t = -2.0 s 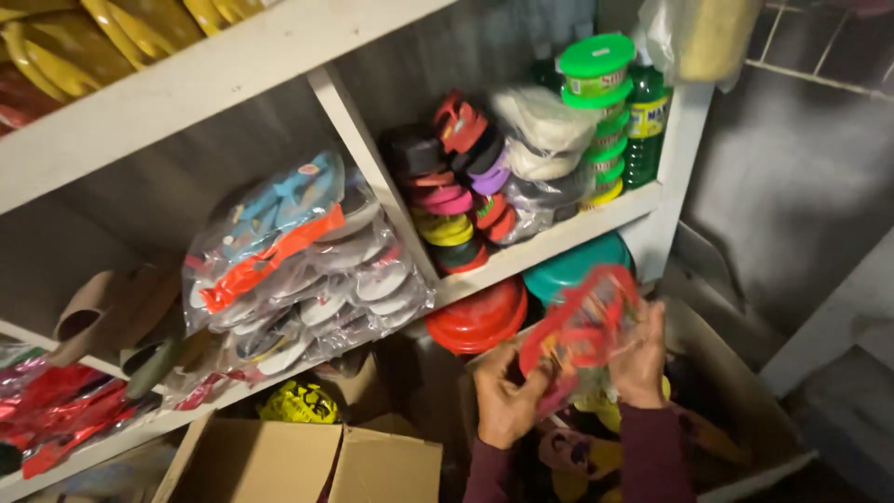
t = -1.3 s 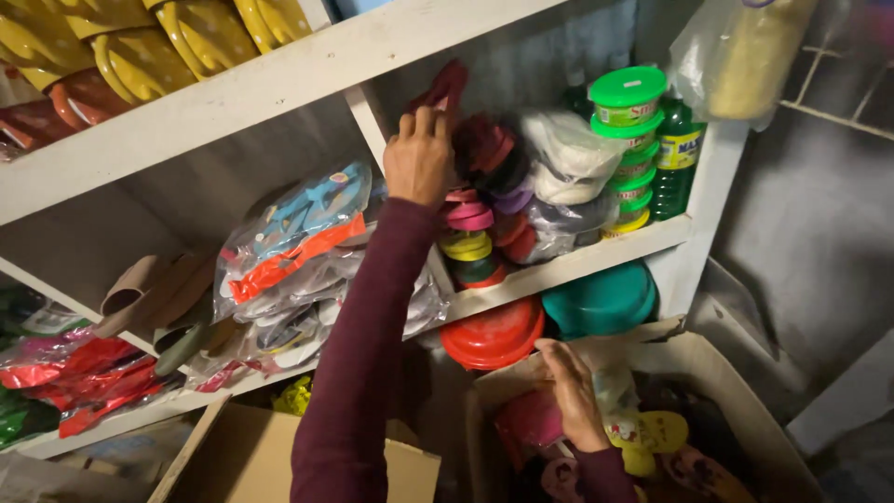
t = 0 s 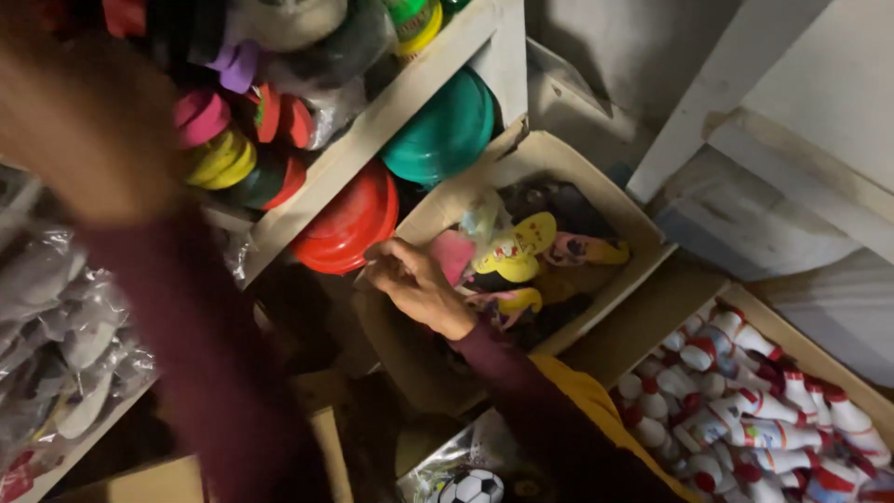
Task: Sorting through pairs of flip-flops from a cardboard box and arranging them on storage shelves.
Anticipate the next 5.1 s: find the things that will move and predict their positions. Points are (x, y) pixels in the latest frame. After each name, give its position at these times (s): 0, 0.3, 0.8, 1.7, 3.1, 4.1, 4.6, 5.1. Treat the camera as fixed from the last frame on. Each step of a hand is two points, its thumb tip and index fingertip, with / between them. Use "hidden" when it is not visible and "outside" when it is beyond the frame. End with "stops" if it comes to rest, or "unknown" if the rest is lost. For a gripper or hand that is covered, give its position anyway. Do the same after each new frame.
yellow Hello Kitty flip-flop pair: (515, 247) (515, 247) (515, 247) (502, 233) (445, 221) (440, 240) (433, 229) (433, 232)
left hand: (114, 69)/(41, 17) (430, 257)/(415, 234) (430, 283)/(426, 271) (422, 279)/(417, 265) (375, 283)/(386, 267) (455, 325)/(438, 294) (458, 311)/(413, 264) (430, 294)/(400, 263)
right hand: (371, 271)/(368, 259) (425, 235)/(425, 239) (531, 252)/(528, 235) (502, 222)/(492, 220) (484, 192)/(478, 177) (492, 184)/(419, 191) (476, 191)/(420, 172) (484, 196)/(425, 168)

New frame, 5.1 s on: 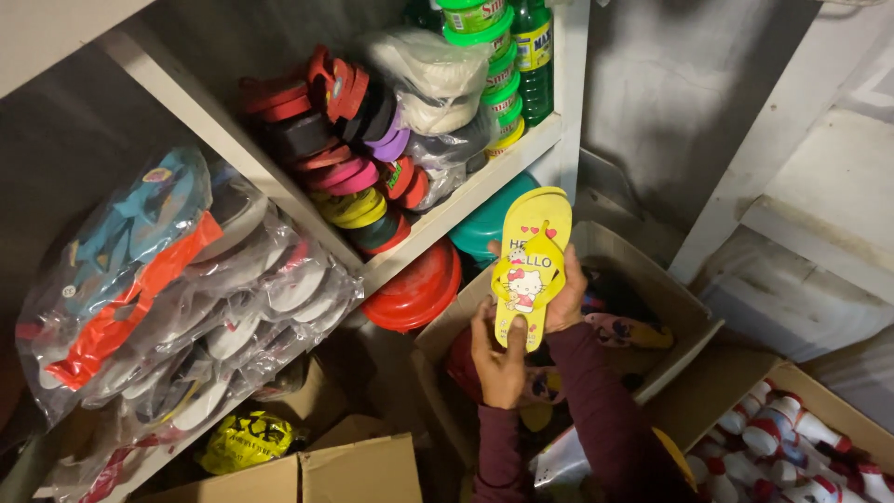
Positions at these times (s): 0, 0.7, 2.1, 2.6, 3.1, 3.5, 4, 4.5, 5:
yellow Hello Kitty flip-flop pair: (529, 268) (512, 293) (511, 298) (515, 302) (522, 311) stops
left hand: (524, 322)/(495, 296) (461, 321)/(473, 327) (465, 321)/(481, 334) (465, 322)/(484, 337) (518, 329)/(513, 325) (492, 321)/(501, 323) (493, 324)/(514, 334) (489, 323)/(511, 329) (495, 326)/(502, 319)
right hand: (576, 240)/(522, 220) (554, 241)/(534, 219) (544, 241)/(539, 240) (549, 242)/(548, 241) (543, 247)/(535, 249) (553, 239)/(534, 241) (551, 263)/(528, 240) (536, 249)/(531, 249) (551, 247)/(548, 246)

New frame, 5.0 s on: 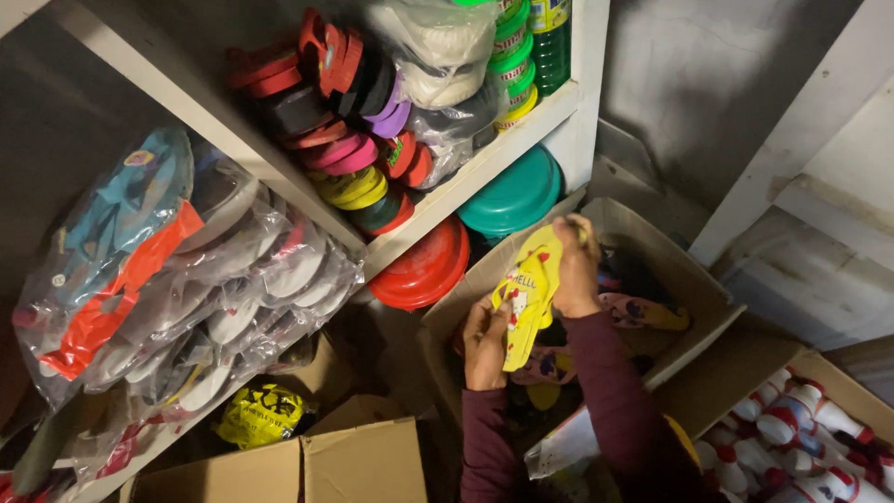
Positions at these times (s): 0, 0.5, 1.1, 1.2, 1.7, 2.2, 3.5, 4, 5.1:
yellow Hello Kitty flip-flop pair: (528, 293) (524, 268) (512, 294) (504, 301) (507, 263) (514, 259) (453, 309) (457, 312) (480, 338)
left hand: (501, 305)/(509, 297) (521, 314)/(501, 281) (477, 325)/(457, 288) (469, 321)/(444, 285) (516, 314)/(484, 291) (534, 319)/(495, 293) (381, 266)/(380, 250) (406, 249)/(409, 232) (445, 264)/(451, 251)
right hand: (561, 223)/(559, 222) (551, 228)/(528, 222) (521, 269)/(499, 269) (517, 277)/(498, 282) (529, 243)/(498, 234) (527, 261)/(493, 247) (474, 302)/(463, 294) (470, 306)/(456, 286) (474, 285)/(451, 286)

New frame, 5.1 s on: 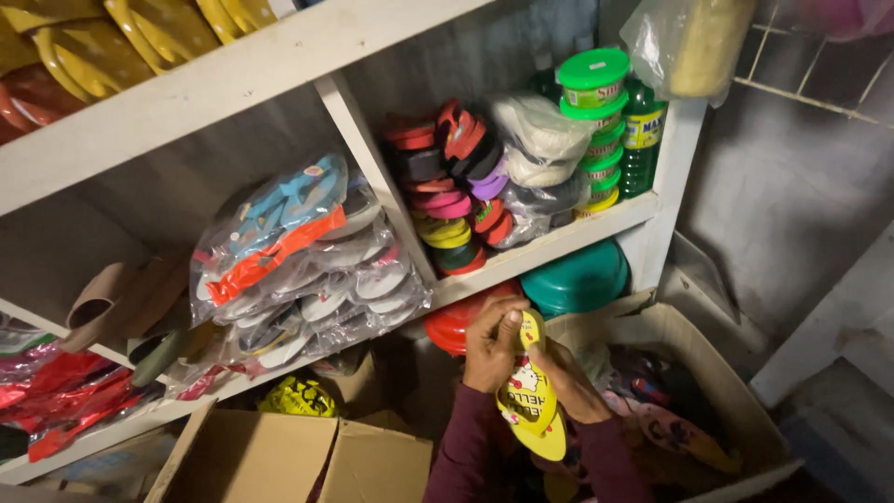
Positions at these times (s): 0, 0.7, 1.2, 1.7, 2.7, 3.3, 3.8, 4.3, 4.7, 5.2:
yellow Hello Kitty flip-flop pair: (529, 391) (644, 330) (645, 319) (449, 86) hidden hidden hidden hidden hidden hidden
pink Snow White flip-flop: (682, 436) (682, 436) (682, 436) (682, 436) (682, 436) (682, 436) (682, 436) (682, 436) (682, 436) (664, 409)
left hand: (517, 313)/(525, 305) (607, 377)/(632, 317) (613, 347)/(650, 320) (444, 130)/(452, 82) (413, 97)/(409, 79) (430, 123)/(427, 104) unknown
right hand: (536, 343)/(515, 339) (671, 317)/(648, 305) (670, 322)/(646, 310) (637, 320)/(605, 312) (445, 107)/(429, 105) (465, 101)/(454, 104) (568, 251)/(548, 245) (691, 423)/(680, 410) (696, 454)/(699, 445) (685, 446)/(692, 427)

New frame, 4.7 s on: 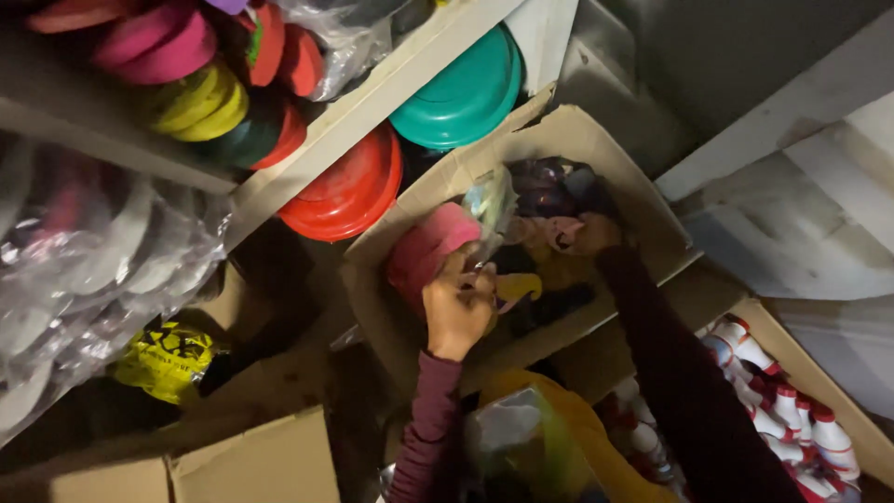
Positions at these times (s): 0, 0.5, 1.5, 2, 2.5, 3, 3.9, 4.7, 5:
pink Snow White flip-flop: (555, 235) (547, 234) (414, 195) (416, 200) (408, 221) (377, 243) (388, 245) (414, 259) (397, 256)
pink Snow White flip-flop: (513, 289) (513, 289) (513, 289) (501, 289) (538, 263) (526, 176) (475, 192) (473, 193) (511, 170)
left hand: (489, 268)/(477, 244) (483, 265)/(472, 239) (443, 235)/(437, 231) (432, 237)/(441, 229) (441, 252)/(434, 226) (408, 232)/(409, 222) (422, 245)/(408, 232) (412, 244)/(401, 225) (401, 250)/(388, 232)
right hand: (573, 231)/(576, 221) (564, 232)/(570, 211) (532, 221)/(513, 210) (509, 282)/(495, 284) (561, 273)/(557, 265) (506, 242)/(500, 213) (494, 180)/(490, 154) (481, 183)/(479, 161) (515, 169)/(508, 143)

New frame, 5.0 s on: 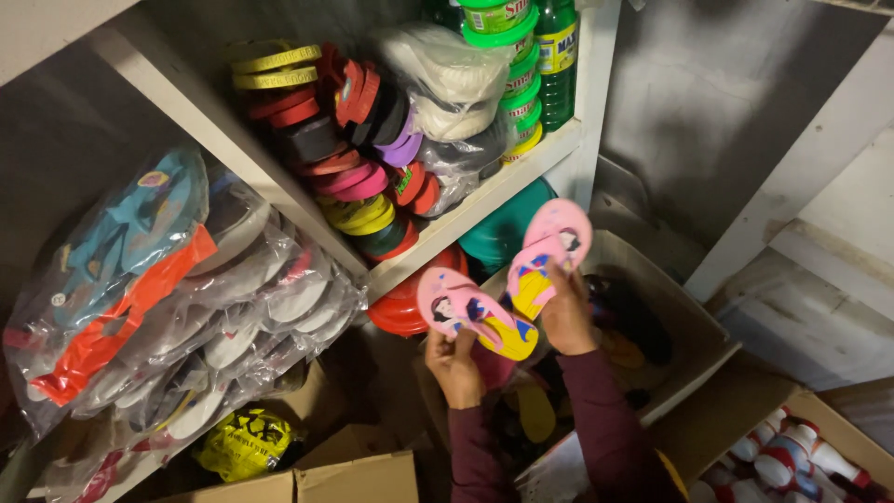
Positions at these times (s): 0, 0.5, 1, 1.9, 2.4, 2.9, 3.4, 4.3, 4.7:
pink Snow White flip-flop: (476, 313) (454, 324) (457, 315) (521, 296) (527, 309) (534, 310) (539, 312) (563, 280) (565, 290)
pink Snow White flip-flop: (548, 257) (565, 260) (558, 268) (577, 262) (574, 259) (578, 257) (571, 257) (542, 335) (555, 353)
left hand: (470, 327)/(461, 313) (444, 339)/(430, 324) (456, 330)/(439, 314) (515, 330)/(517, 340) (482, 327)/(481, 313) (481, 333)/(484, 321) (479, 329)/(505, 328) (514, 343)/(509, 309) (524, 339)/(518, 320)
right hand: (550, 265)/(543, 250) (603, 255)/(573, 239) (591, 270)/(564, 248) (581, 266)/(555, 251) (625, 258)/(567, 242) (617, 258)/(569, 239) (590, 266)/(568, 247) (588, 271)/(546, 249) (603, 272)/(545, 260)

